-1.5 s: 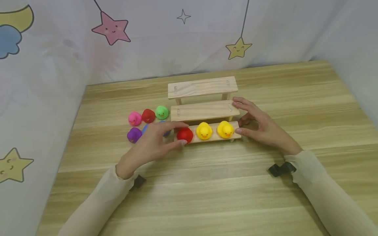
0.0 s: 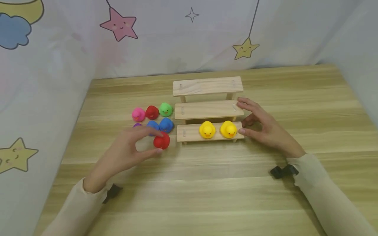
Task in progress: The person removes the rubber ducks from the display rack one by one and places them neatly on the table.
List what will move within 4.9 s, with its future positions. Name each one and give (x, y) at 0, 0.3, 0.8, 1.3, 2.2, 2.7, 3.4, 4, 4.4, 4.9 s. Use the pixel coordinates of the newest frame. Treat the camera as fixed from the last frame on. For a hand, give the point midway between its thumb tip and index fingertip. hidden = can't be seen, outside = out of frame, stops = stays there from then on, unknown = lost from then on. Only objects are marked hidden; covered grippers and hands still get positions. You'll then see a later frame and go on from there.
red rubber duck: (162, 141) (154, 146) (140, 151) (136, 153) (134, 153) (132, 156) stops
left hand: (160, 145) (152, 149) (141, 153) (137, 153) (134, 152) (153, 148) (195, 137) (204, 136) (207, 137) (208, 137)

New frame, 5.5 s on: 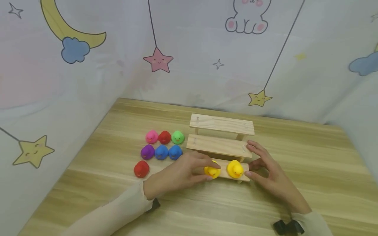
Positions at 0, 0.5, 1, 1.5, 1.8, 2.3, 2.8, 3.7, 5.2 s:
yellow rubber duck: (213, 170) (200, 172) (173, 173) (164, 175) (163, 175) (162, 174) (160, 171) (157, 169) (159, 164)
left hand: (212, 172) (200, 175) (171, 177) (163, 179) (162, 179) (161, 177) (158, 174) (156, 172) (210, 165)

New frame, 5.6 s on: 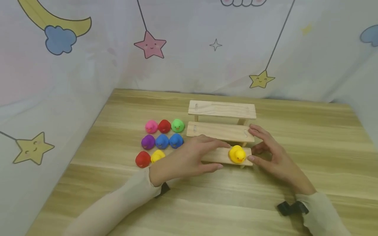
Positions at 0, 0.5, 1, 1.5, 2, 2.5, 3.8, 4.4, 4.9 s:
yellow rubber duck: (237, 154) (237, 154) (238, 155) (239, 156) (237, 157) (229, 157) (194, 156) (182, 155) (175, 154)
left hand: (222, 156) (236, 156) (243, 157) (243, 158) (240, 160) (232, 161) (196, 161) (183, 157) (176, 156)

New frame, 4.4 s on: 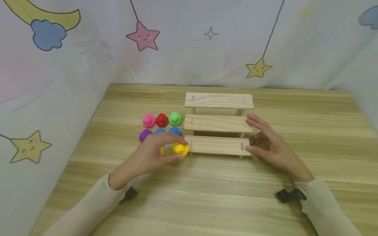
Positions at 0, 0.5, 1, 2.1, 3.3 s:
yellow rubber duck: (181, 149) (173, 148) stops
left hand: (181, 151) (174, 150) (172, 152) stops

